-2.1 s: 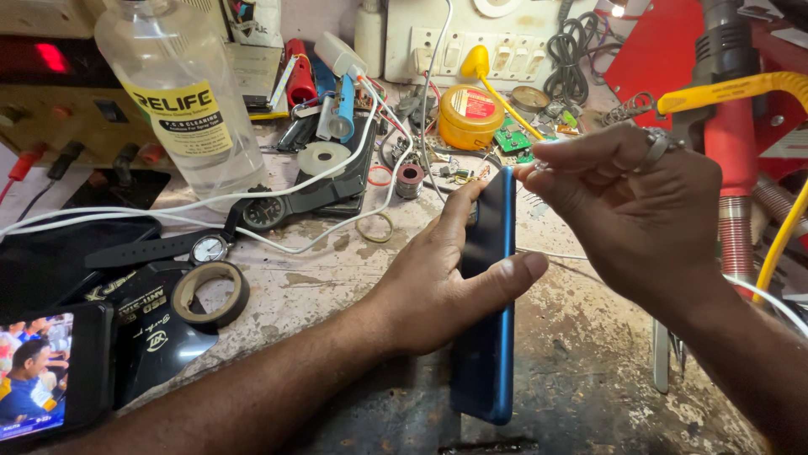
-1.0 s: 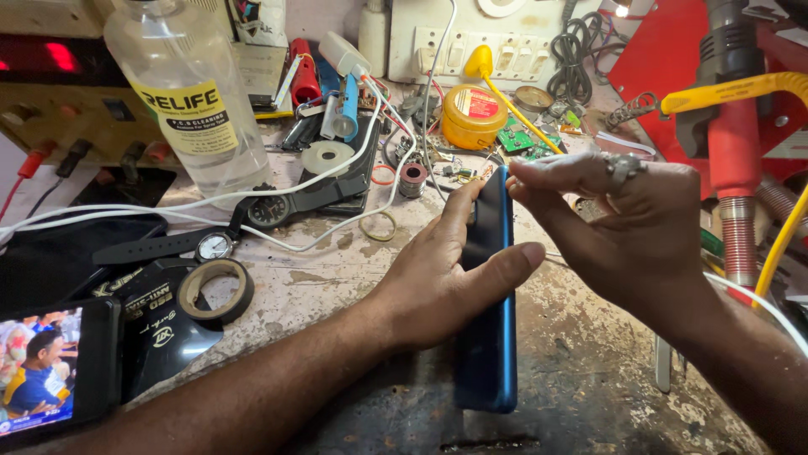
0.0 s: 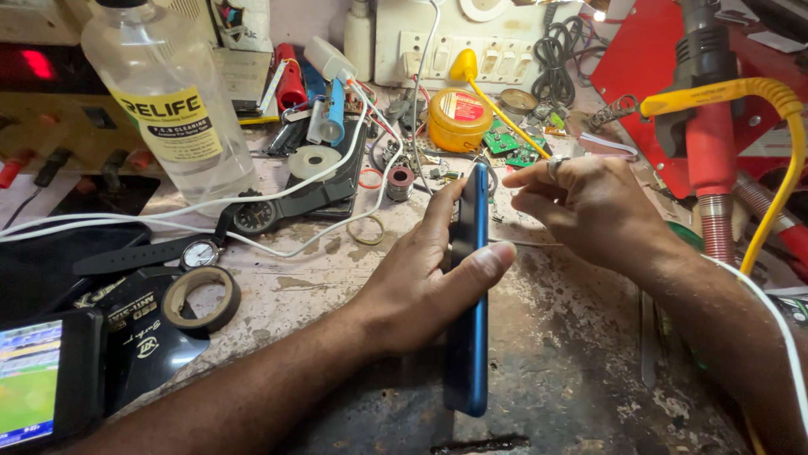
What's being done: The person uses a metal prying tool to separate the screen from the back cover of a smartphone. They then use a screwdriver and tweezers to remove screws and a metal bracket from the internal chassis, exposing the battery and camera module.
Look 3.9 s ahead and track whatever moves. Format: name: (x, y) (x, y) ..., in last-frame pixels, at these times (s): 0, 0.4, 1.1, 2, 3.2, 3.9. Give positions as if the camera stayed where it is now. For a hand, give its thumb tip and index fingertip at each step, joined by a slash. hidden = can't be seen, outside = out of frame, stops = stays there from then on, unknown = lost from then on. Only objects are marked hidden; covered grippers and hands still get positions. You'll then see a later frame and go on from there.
blue smartphone: (468, 291) (501, 273) (503, 190) (522, 274) (550, 284) (548, 284)
left hand: (507, 258)/(465, 180) (527, 228)/(494, 163) (454, 142)/(490, 133) (459, 218)/(468, 225) (495, 201)/(501, 211) (477, 209)/(476, 242)
right hand: (521, 201)/(515, 183) (551, 184)/(543, 171) (498, 275)/(535, 115) (495, 333)/(545, 164) (520, 316)/(553, 158) (510, 311)/(555, 151)

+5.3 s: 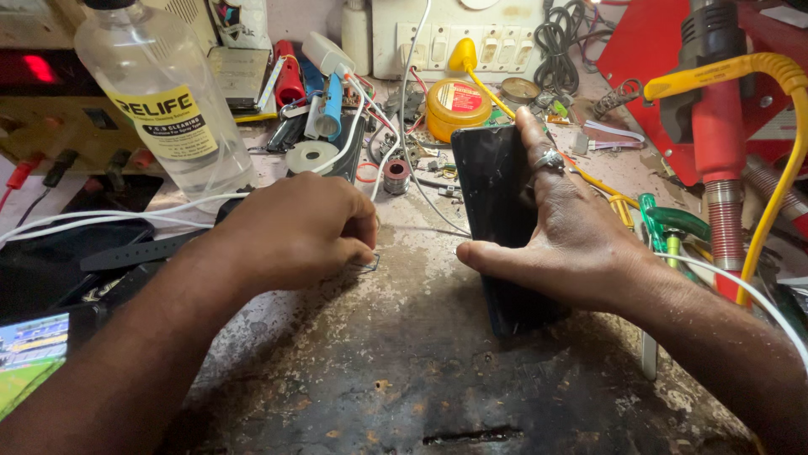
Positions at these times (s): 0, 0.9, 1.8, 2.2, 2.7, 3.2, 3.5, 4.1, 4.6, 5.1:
blue smartphone: (502, 227) (532, 166) (427, 167) (413, 163) (413, 178) (414, 178) (416, 176) (433, 186) (434, 184) (444, 185)
left hand: (369, 259)/(365, 248) (538, 315)/(514, 235) (440, 161)/(378, 127) (422, 155)/(401, 126) (440, 175)/(368, 130) (433, 172)/(372, 135) (436, 173)/(372, 136) (455, 231)/(393, 154) (465, 244)/(388, 161) (463, 234)/(401, 155)
right hand: (470, 256)/(532, 106) (515, 181)/(585, 80) (471, 245)/(484, 213) (474, 280)/(445, 203) (485, 273)/(451, 214) (479, 270)/(450, 199) (473, 260)/(448, 191) (492, 258)/(493, 114) (483, 256)/(475, 129) (489, 244)/(491, 137)

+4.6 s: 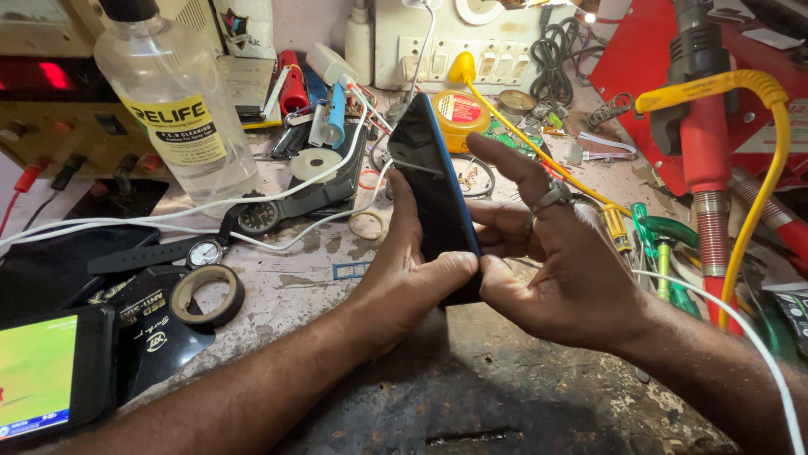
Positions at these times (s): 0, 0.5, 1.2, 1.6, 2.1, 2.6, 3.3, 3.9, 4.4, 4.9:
blue smartphone: (436, 197) (445, 198) (462, 212) (463, 213) (473, 205) (474, 206) (497, 226) (510, 227) (519, 249) (492, 209)
left hand: (465, 257)/(391, 173) (463, 246)/(403, 167) (480, 249)/(439, 165) (478, 235)/(436, 174) (481, 216)/(442, 169) (486, 213)/(444, 163) (519, 239)/(465, 164) (550, 247)/(473, 163) (567, 261)/(488, 177) (515, 262)/(459, 140)
right hand: (482, 270)/(476, 144) (489, 257)/(491, 153) (495, 260)/(488, 120) (494, 249)/(495, 135) (502, 233)/(509, 120) (509, 224)/(533, 106) (517, 226)/(572, 105) (573, 153)/(568, 98) (587, 142)/(563, 130) (583, 156)/(558, 134)

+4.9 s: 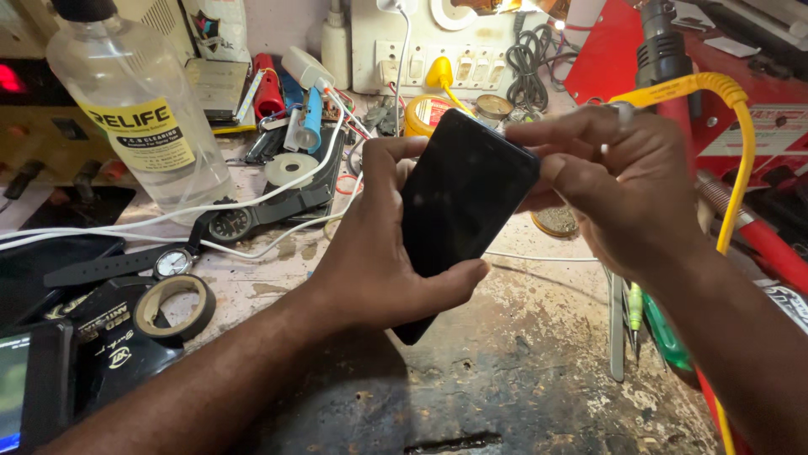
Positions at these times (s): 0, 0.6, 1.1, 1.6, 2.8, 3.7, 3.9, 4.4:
blue smartphone: (457, 215) (456, 214) (481, 240) (462, 227) (403, 216) (406, 220) (410, 223) (409, 212)
left hand: (480, 270)/(423, 145) (453, 287)/(424, 149) (465, 310)/(444, 149) (447, 289)/(434, 171) (411, 190)/(378, 161) (420, 204)/(386, 162) (422, 203)/(395, 168) (417, 195)/(363, 156)
right hand: (545, 161)/(521, 139) (550, 200)/(519, 139) (548, 190)/(512, 151) (554, 169)/(532, 156) (471, 270)/(447, 215) (473, 289)/(454, 257) (472, 288)/(453, 257) (473, 277)/(467, 210)

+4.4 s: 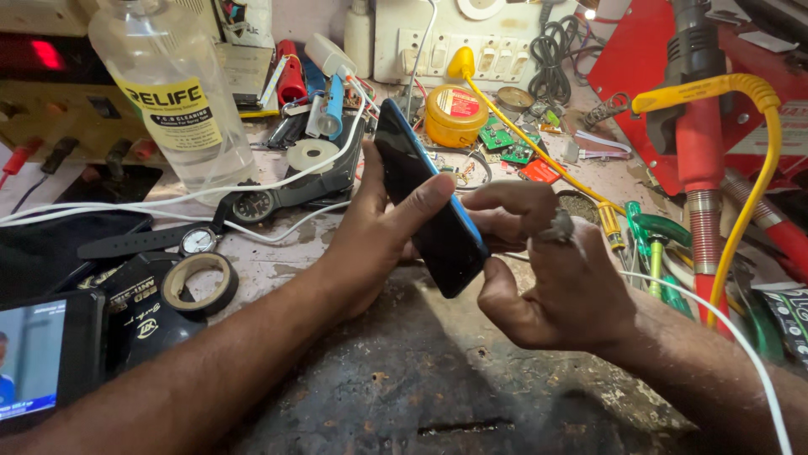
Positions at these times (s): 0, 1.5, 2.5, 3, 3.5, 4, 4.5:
blue smartphone: (431, 198) (435, 195) (450, 199) (441, 193) (434, 192) (431, 196) (436, 199)
left hand: (440, 181)/(385, 143) (461, 246)/(396, 164) (483, 245)/(427, 128) (474, 247)/(472, 173) (467, 254)/(469, 202) (463, 265)/(468, 207) (461, 261)/(439, 153)
right hand: (492, 263)/(490, 197) (475, 262)/(474, 198) (495, 244)/(514, 156) (487, 247)/(515, 160) (482, 255)/(500, 186) (479, 259)/(496, 201) (470, 258)/(488, 195)

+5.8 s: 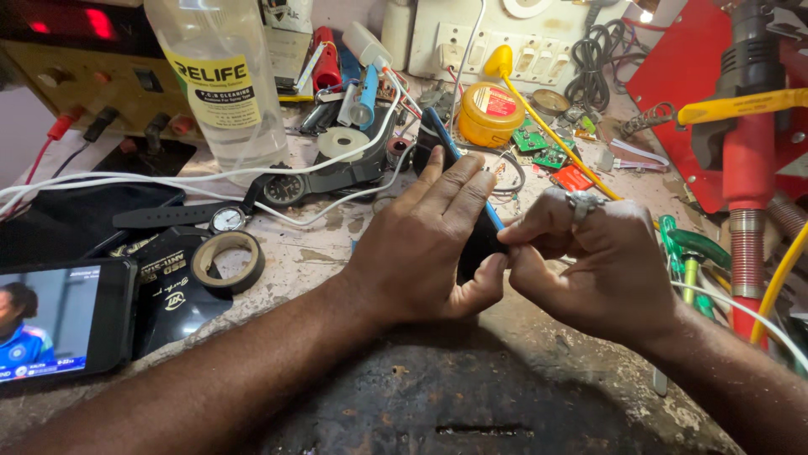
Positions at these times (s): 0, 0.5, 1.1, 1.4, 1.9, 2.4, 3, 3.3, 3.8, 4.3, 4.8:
blue smartphone: (466, 198) (478, 196) (476, 181) (483, 160) (478, 170) (470, 164) (467, 156) (467, 154) (474, 160) (471, 174) (462, 169)
left hand: (497, 260)/(480, 168) (511, 259)/(477, 144) (516, 266)/(436, 139) (516, 281)/(457, 106) (504, 240)/(436, 125) (515, 256)/(417, 110) (529, 237)/(413, 99) (519, 247)/(416, 107) (519, 246)/(421, 109) (499, 230)/(424, 117) (475, 185)/(430, 110)
right hand: (514, 255)/(512, 244) (529, 239)/(508, 168) (535, 252)/(506, 145) (542, 251)/(552, 122) (527, 257)/(541, 142) (509, 256)/(540, 182) (518, 251)/(549, 177) (522, 254)/(560, 163) (514, 246)/(547, 177) (511, 264)/(536, 162) (500, 266)/(527, 161)

